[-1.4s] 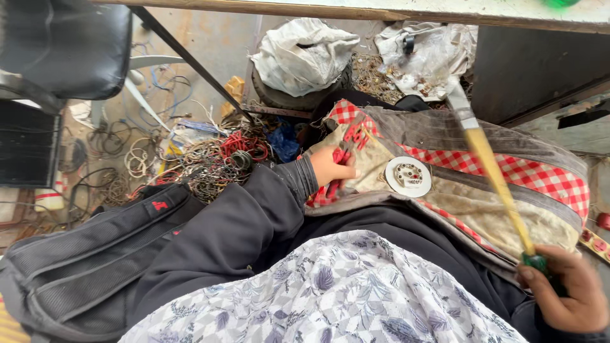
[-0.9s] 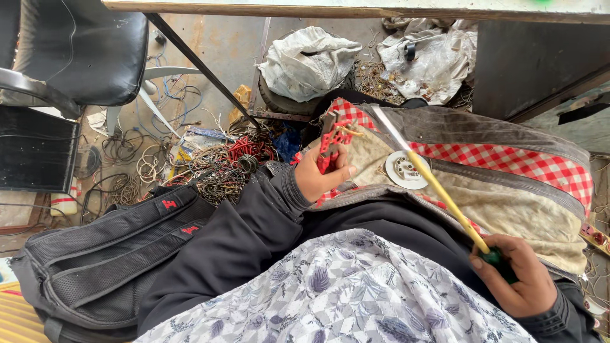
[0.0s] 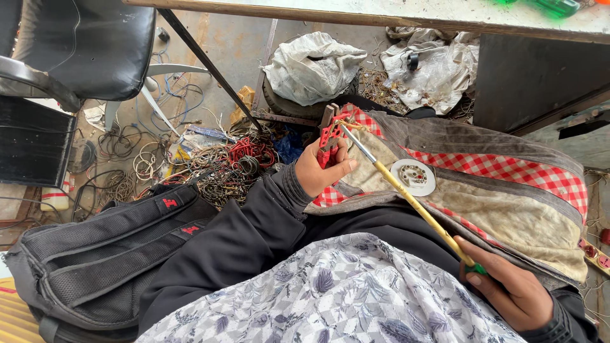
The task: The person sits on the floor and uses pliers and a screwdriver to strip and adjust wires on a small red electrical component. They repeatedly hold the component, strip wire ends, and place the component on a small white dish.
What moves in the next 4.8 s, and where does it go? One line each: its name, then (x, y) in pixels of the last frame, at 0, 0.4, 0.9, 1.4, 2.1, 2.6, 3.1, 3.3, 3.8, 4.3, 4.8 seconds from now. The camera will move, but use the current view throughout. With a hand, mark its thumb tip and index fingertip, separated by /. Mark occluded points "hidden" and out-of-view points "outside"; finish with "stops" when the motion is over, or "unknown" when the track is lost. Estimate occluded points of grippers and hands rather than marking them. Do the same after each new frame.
long yellow screwdriver with green handle: (416, 205) (418, 205) (416, 205) (436, 211) (492, 157) (454, 107) (447, 97) (397, 100) (432, 184) (430, 206) (428, 206)
red-handled pliers: (326, 146) (329, 144) (331, 145) (339, 153) (337, 164) (387, 193) (396, 200) (394, 196) (353, 155) (330, 141) (333, 143)
small red electrical component with wires: (336, 130) (342, 130) (343, 131) (353, 143) (356, 143) (411, 185) (430, 184) (426, 180) (370, 126) (349, 111) (352, 113)
left hand: (354, 166)/(340, 161) (354, 167)/(345, 158) (355, 168)/(347, 159) (345, 174)/(341, 164) (361, 187)/(352, 175) (404, 227)/(396, 214) (406, 231)/(395, 219) (405, 229)/(393, 216) (371, 177)/(364, 169) (353, 160)/(343, 154) (356, 164)/(348, 154)
right hand: (475, 280)/(465, 242) (473, 276)/(461, 240) (477, 273)/(459, 243) (500, 275)/(482, 246) (485, 251)/(492, 240) (433, 197)/(433, 189) (447, 185)/(454, 175) (443, 178)/(452, 162) (477, 255)/(463, 223) (496, 255)/(465, 236) (483, 263)/(452, 238)

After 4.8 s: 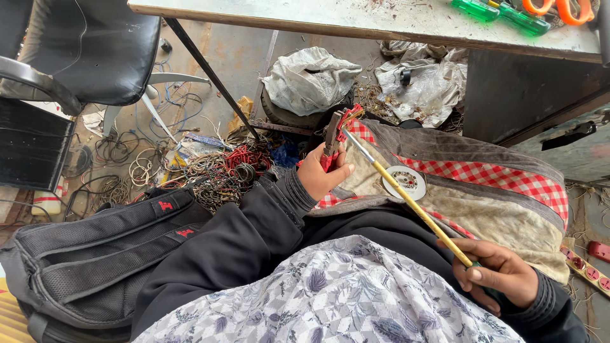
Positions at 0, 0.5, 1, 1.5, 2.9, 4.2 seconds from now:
long yellow screwdriver with green handle: (420, 212) (423, 212) (432, 222) (421, 218) (412, 214) (414, 219)
red-handled pliers: (330, 149) (332, 149) (326, 160) (325, 158) (317, 184) (317, 184)
small red electrical component with wires: (348, 121) (351, 120) (345, 146) (340, 145) (342, 158) (341, 160)
left hand: (351, 169)/(343, 160) (352, 171)/(344, 161) (336, 179)/(333, 170) (330, 179)/(329, 168) (340, 162)/(328, 184) (337, 165)/(327, 188)
right hand: (472, 267)/(443, 243) (479, 262)/(448, 245) (488, 267)/(455, 251) (462, 267)/(448, 236) (451, 252)/(439, 237) (462, 244)/(438, 240)

